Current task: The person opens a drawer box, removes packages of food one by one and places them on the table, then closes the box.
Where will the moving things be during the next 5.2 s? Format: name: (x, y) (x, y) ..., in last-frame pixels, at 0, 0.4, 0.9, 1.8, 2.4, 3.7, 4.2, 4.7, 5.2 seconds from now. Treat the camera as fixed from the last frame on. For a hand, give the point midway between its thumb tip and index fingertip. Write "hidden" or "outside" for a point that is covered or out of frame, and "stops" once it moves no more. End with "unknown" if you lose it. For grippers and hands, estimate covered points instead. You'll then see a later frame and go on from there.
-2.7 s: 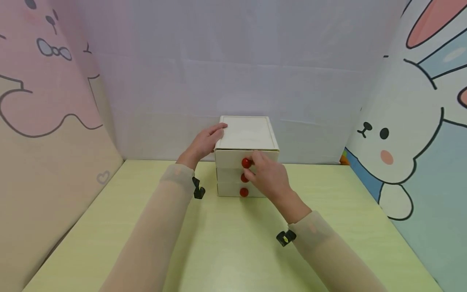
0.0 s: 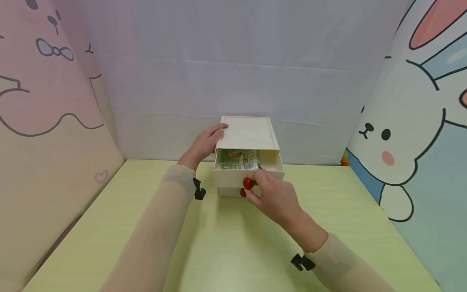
right hand: (247, 186) (247, 188) (249, 187) (250, 191) (250, 186) (252, 168) (249, 170) (248, 165) (248, 158)

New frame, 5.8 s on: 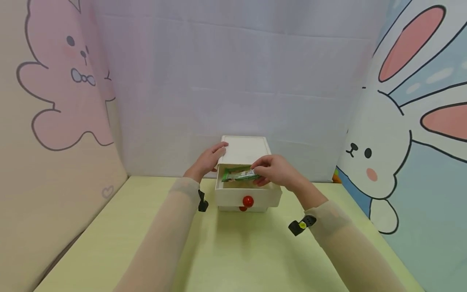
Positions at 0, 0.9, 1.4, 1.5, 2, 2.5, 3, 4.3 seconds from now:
green snack packet: (240, 175) (247, 171) (254, 167) (256, 165) (275, 142) (303, 152) (307, 164) (299, 183)
right hand: (251, 172) (259, 170) (270, 169) (273, 169) (294, 150) (316, 158) (317, 172) (302, 194)

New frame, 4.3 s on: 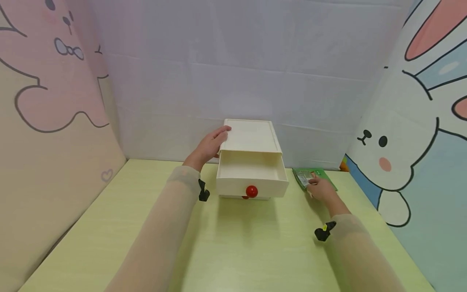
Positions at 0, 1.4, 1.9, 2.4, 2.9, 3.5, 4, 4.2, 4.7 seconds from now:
right hand: (308, 183) (309, 182) (302, 171) (292, 167) (271, 185) (250, 194) (250, 193) (252, 190) (251, 186)

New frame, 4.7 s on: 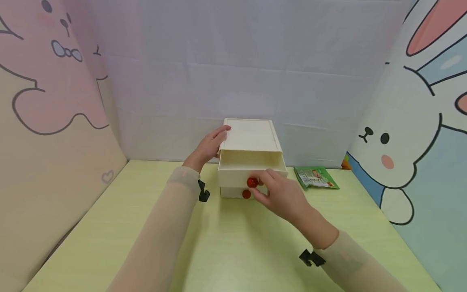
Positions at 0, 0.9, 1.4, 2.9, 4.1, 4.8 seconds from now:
white drawer with red knob: (252, 179) (251, 170) (251, 166) (250, 160) stops
right hand: (250, 185) (249, 175) (248, 171) (248, 163) (250, 163) (251, 179)

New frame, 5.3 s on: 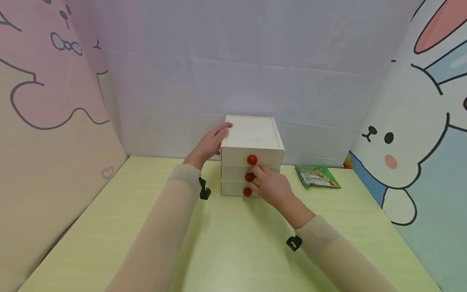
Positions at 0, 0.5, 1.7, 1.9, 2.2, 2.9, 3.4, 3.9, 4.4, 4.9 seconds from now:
white drawer with red knob: (249, 176) (249, 176) (249, 177) (249, 177) (249, 177) (249, 180) (249, 183) (250, 187) (250, 191) (251, 196)
right hand: (248, 180) (248, 181) (249, 180) (248, 181) (248, 181) (248, 184) (248, 189) (248, 192) (248, 196) (250, 202)

